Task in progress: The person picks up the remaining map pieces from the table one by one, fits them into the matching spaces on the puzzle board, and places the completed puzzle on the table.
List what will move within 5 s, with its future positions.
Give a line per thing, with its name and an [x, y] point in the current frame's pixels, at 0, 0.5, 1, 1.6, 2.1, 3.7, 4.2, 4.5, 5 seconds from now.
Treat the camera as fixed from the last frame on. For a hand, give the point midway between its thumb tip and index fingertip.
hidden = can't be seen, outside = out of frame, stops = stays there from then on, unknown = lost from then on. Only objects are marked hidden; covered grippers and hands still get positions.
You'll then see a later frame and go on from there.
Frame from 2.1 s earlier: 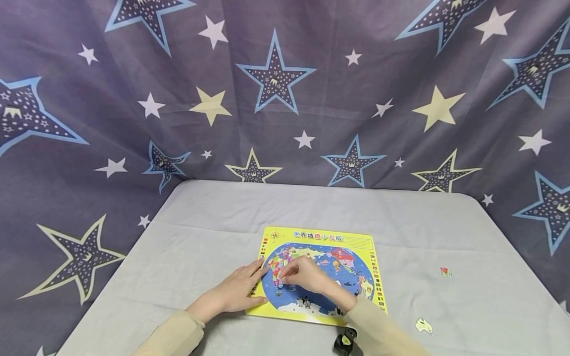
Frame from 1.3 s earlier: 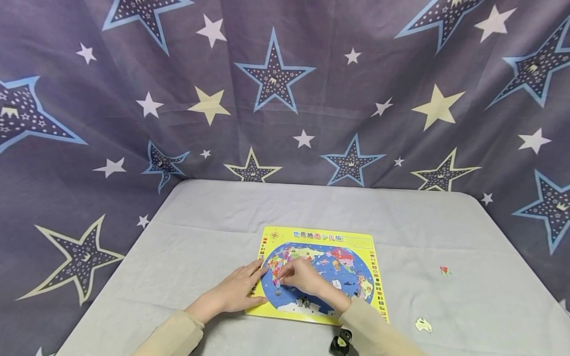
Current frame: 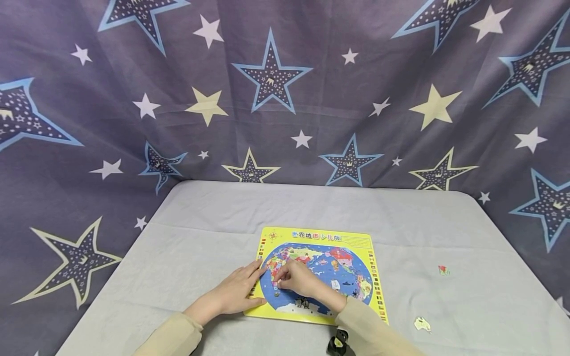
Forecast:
right hand: [271, 283] [270, 283] [270, 283] [272, 280] [289, 272] [358, 259] [385, 255] [400, 256] [421, 259]

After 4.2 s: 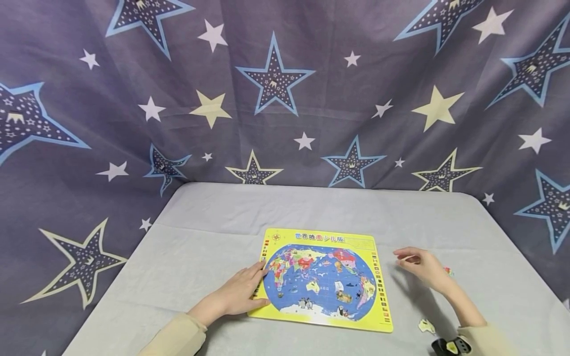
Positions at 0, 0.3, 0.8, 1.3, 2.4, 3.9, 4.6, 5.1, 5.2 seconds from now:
right hand: [389, 256] [404, 257] [425, 260] [437, 266] [440, 270] [441, 272] [443, 269] [440, 270] [437, 271]

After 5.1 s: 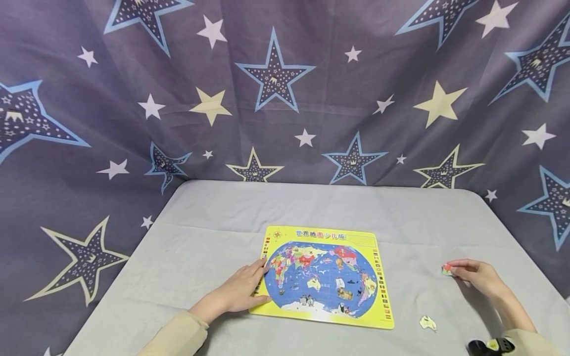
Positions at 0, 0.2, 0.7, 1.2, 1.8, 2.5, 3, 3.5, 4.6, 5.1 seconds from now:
red and green map piece: [448, 270] [445, 271] [423, 269] [404, 265] [381, 261] [353, 260] [333, 263] [322, 264] [301, 267] [293, 268]
right hand: [442, 267] [438, 268] [418, 265] [398, 260] [376, 257] [348, 257] [328, 259] [318, 261] [297, 264] [288, 265]

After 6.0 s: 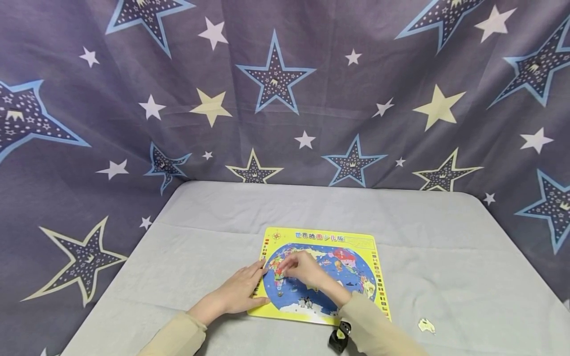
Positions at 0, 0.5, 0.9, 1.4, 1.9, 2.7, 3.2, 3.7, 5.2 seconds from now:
right hand: [276, 270] [275, 270] [274, 271] [273, 273] [272, 273] [272, 274] [272, 274] [275, 274] [307, 273]

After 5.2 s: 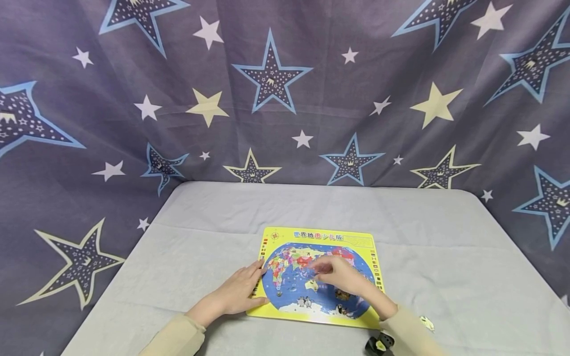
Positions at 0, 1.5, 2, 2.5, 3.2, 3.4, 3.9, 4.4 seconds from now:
right hand: [306, 273] [354, 281] [368, 288] [385, 299] [404, 316] [408, 320] [413, 323] [415, 324]

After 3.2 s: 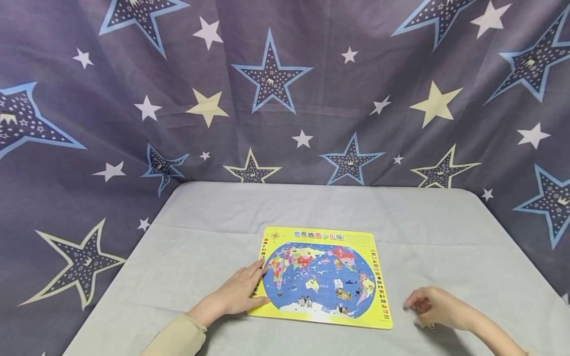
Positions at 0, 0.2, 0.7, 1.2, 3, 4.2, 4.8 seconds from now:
pale yellow Australia map piece: [426, 322] [426, 322] [426, 322] [424, 322] [424, 322] [411, 316] [393, 309]
right hand: [405, 315] [409, 319] [413, 322] [415, 323] [416, 321] [400, 308] [384, 303]

